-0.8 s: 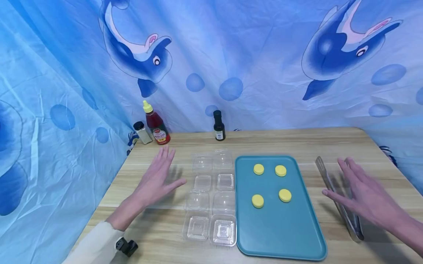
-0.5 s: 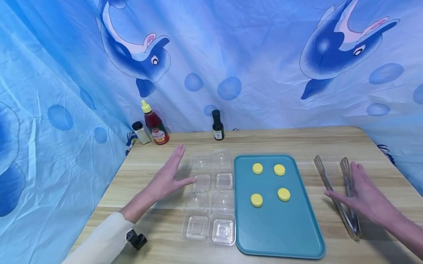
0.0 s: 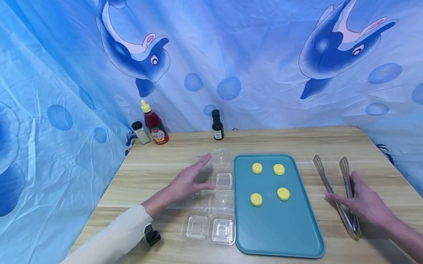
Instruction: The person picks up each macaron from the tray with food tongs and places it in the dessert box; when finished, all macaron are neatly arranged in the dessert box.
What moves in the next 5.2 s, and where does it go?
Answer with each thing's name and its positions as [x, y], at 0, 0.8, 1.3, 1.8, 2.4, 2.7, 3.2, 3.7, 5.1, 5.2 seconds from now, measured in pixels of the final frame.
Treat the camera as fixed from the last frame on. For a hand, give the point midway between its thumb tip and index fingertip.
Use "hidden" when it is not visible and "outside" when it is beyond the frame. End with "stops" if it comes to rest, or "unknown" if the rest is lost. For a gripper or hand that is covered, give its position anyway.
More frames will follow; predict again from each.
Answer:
metal food tongs: [341, 197] [342, 191] [340, 180] [322, 177] [309, 181] [308, 181] [307, 181] [289, 172] [245, 178] [245, 178]
yellow macaron: [279, 169] [279, 169] [279, 169] [279, 169] [279, 169] [279, 169] [278, 168] [259, 164] [223, 177] [223, 177]
left hand: [208, 171] [217, 178] stops
right hand: [342, 181] [343, 183] [341, 183] [322, 181] [313, 184] [312, 185] [311, 183] [295, 177] [249, 180] [249, 180]

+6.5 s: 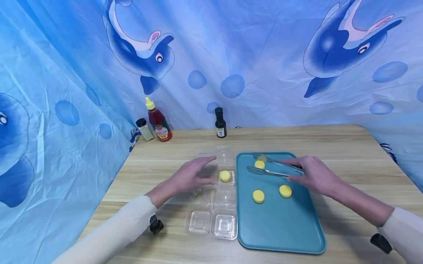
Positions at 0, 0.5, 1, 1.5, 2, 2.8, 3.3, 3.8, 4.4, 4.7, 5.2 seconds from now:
metal food tongs: [278, 167] [284, 169] [284, 170] [283, 169] [266, 165] [229, 170] [224, 171] [225, 172] [233, 167] [248, 170] [281, 184]
yellow macaron: [260, 166] [260, 166] [260, 166] [258, 164] [240, 161] [206, 170] [203, 173] [205, 176] stops
left hand: [212, 170] [199, 174] [198, 175] unknown
right hand: [282, 171] [288, 174] [289, 174] [289, 172] [271, 169] [232, 173] [228, 174] [227, 174] [236, 170] [251, 172] [284, 186]

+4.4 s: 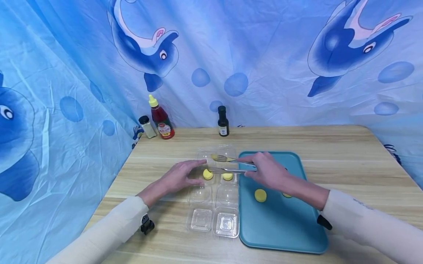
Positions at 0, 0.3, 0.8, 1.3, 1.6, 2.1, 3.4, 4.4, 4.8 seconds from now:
metal food tongs: [235, 166] [251, 169] [284, 183] [295, 195] [294, 198] [293, 197] [292, 195] [274, 211] [268, 213]
yellow macaron: [260, 195] [260, 195] [260, 195] [260, 195] [260, 195] [260, 195] [259, 194] [237, 211] [233, 214]
left hand: [201, 174] [201, 174] [203, 175] [216, 205] [220, 218] [221, 222] stops
right hand: [238, 168] [254, 170] [287, 185] [299, 199] [298, 202] [298, 201] [297, 200] [275, 215] [269, 217]

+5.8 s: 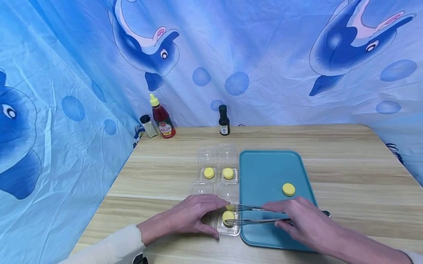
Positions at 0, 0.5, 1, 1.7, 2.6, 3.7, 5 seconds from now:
metal food tongs: [264, 215] [266, 215] [278, 206] [301, 190] [310, 195] [296, 193] [235, 210]
yellow macaron: [288, 189] [288, 189] [288, 189] [288, 189] [288, 189] [272, 189] [212, 213]
left hand: [221, 223] [221, 223] [221, 222] [203, 214] [197, 219] stops
right hand: [265, 218] [266, 218] [278, 211] [306, 195] [318, 200] [301, 198] [234, 211]

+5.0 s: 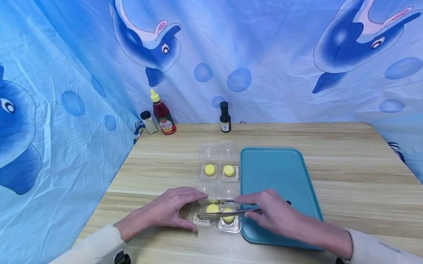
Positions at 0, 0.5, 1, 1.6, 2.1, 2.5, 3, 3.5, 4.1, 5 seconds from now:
metal food tongs: [237, 208] [228, 207] [236, 207] [237, 207] [232, 208] [229, 209] [235, 207] [234, 208] [228, 208] [249, 199]
yellow macaron: [213, 210] [210, 213] [211, 210] [210, 213] [206, 213] [206, 213] [206, 213] stops
right hand: [235, 209] [229, 208] [237, 208] [237, 209] [233, 209] [227, 210] [234, 208] [233, 209] [227, 209] [249, 200]

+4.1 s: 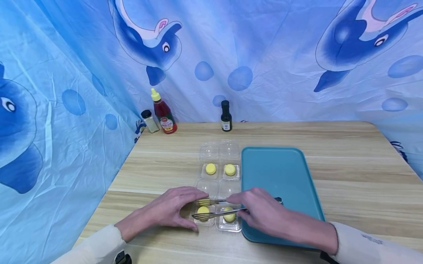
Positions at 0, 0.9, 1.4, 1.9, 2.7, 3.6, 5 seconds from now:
metal food tongs: [229, 208] [250, 199] [294, 171] [340, 169] [348, 182] stops
left hand: [199, 215] [198, 215] [199, 208] [200, 202] [198, 197] [197, 190] [211, 143]
right hand: [228, 208] [250, 199] [300, 179] [342, 172] [349, 174] [352, 174] [248, 144]

